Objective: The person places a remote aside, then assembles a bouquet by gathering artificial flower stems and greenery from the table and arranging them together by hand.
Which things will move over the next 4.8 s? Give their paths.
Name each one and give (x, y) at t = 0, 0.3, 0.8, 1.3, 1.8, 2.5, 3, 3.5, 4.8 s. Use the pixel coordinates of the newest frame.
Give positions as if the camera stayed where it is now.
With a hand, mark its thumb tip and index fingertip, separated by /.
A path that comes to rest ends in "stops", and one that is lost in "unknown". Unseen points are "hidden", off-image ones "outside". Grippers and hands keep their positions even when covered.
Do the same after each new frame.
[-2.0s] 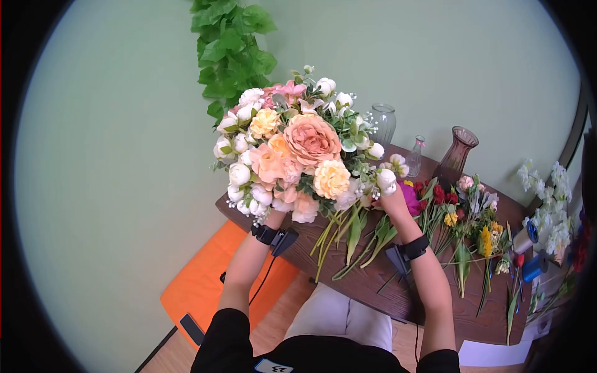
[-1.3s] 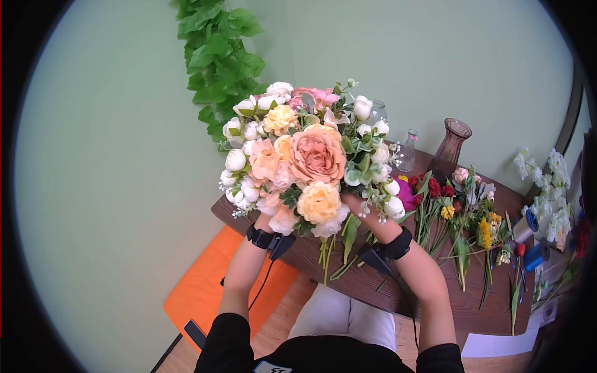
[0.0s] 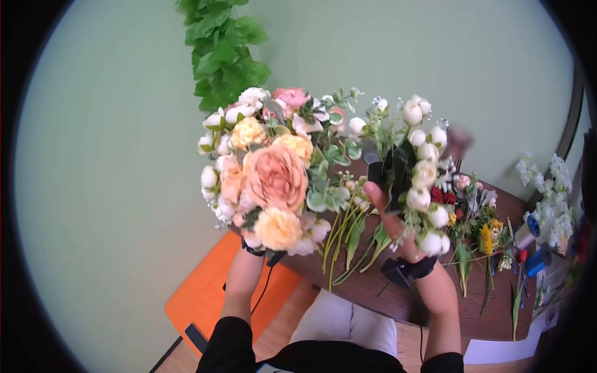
peach and pink flower bouquet: (275, 173) (286, 178) (278, 170) (239, 165) (238, 170) (279, 163) (277, 164) (277, 175) (309, 178)
white rosebud bunch with greenery: (409, 173) (413, 184) (427, 186) (446, 186) (433, 208) (435, 219) stops
pale pink blossom stem: hidden hidden hidden (367, 191) (367, 191) (367, 191) (388, 143) (396, 171) (381, 195)
left hand: (280, 192)/(289, 182) (287, 198)/(295, 188) (297, 198)/(304, 188) (252, 184)/(268, 182) (252, 194)/(263, 192) (292, 189)/(290, 198) (277, 182)/(297, 190) (301, 127)/(318, 127) (288, 204)/(293, 191)
right hand: (371, 187)/(383, 171) (364, 197)/(370, 174) (366, 187)/(370, 181) (429, 202)/(430, 201) (437, 230)/(451, 208) (356, 216)/(357, 225) (355, 198)/(351, 202) (340, 218)/(340, 213) (353, 204)/(355, 181)

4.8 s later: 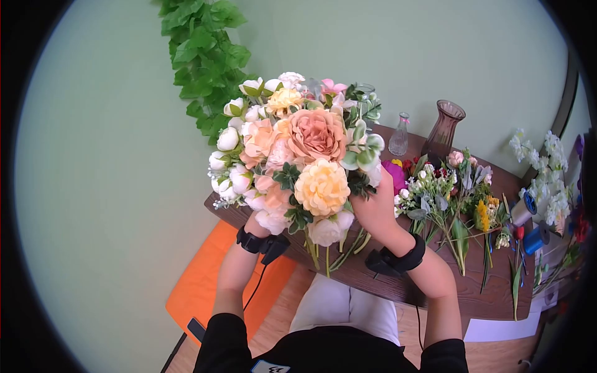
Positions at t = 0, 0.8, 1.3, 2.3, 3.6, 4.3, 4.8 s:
peach and pink flower bouquet: (294, 159) (270, 148) (259, 143) (273, 158) (292, 156) stops
pale pink blossom stem: (369, 173) (335, 140) (317, 129) (331, 167) hidden hidden hidden
pale pink blossom stem: (334, 172) (334, 172) (341, 174) (380, 146) (388, 168) stops
left hand: (274, 188)/(278, 174) (272, 174)/(284, 160) (269, 167)/(279, 170) (262, 186)/(282, 197) (276, 182)/(298, 188) (286, 173)/(309, 176) (289, 175)/(311, 177)
right hand: (340, 184)/(341, 159) (339, 179)/(334, 178) (335, 197)/(342, 196) (327, 195)/(329, 196) (332, 189)/(330, 175) (330, 188)/(329, 176) (329, 193)/(328, 181)

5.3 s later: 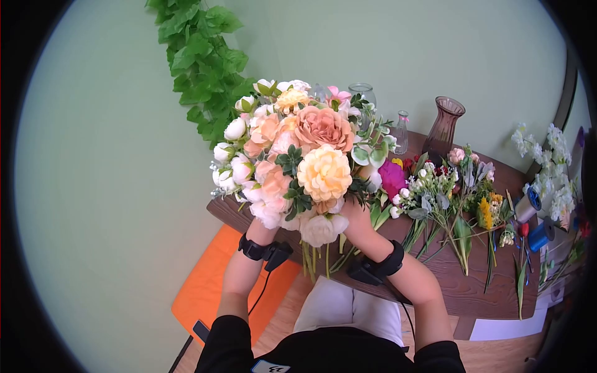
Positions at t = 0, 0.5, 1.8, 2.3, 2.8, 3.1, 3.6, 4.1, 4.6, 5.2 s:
peach and pink flower bouquet: (298, 160) (300, 162) (305, 160) (299, 154) (286, 149) (273, 148) (262, 147) stops
pale pink blossom stem: (368, 173) (367, 173) (378, 174) (368, 158) (350, 142) (336, 136) hidden hidden hidden hidden
left hand: (294, 167)/(314, 166) (295, 178)/(314, 176) (303, 172)/(315, 167) (304, 183)/(311, 173) (284, 173)/(301, 174) (274, 170)/(290, 173) (283, 173)/(290, 172) stops
right hand: (320, 202)/(323, 183) (318, 202)/(320, 182) (351, 171)/(348, 169) (358, 161)/(349, 165) (359, 170)/(354, 173) (355, 177)/(351, 180) (337, 192)/(333, 194) (323, 199)/(330, 203) (320, 200)/(334, 197) (324, 202)/(332, 203)

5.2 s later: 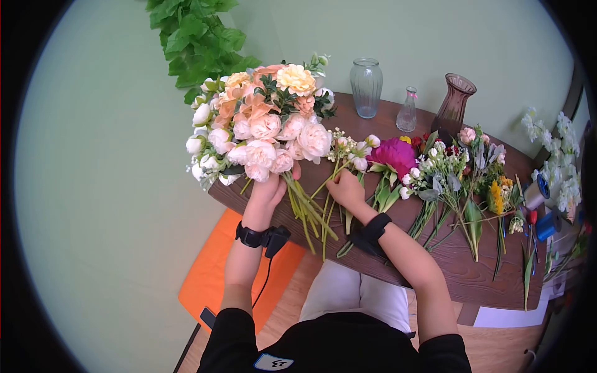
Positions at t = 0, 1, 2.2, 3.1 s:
peach and pink flower bouquet: (259, 125) (272, 120) hidden (279, 118)
right hand: (330, 182)/(339, 183) (337, 183)/(342, 185) (341, 177)/(344, 179) (341, 178)/(345, 180)

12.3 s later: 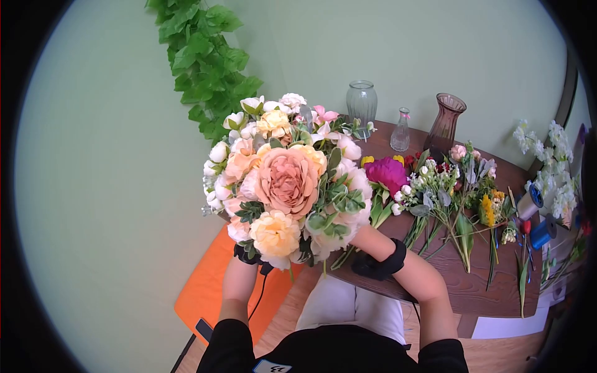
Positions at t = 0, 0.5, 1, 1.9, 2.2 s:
peach and pink flower bouquet: hidden hidden (221, 167) (162, 205) (167, 217)
pale pink blossom stem: (351, 200) (349, 197) (261, 149) hidden hidden
right hand: (325, 206)/(312, 202) (330, 196)/(315, 194) (304, 180)/(301, 180) (258, 186)/(259, 179) (257, 182)/(266, 179)

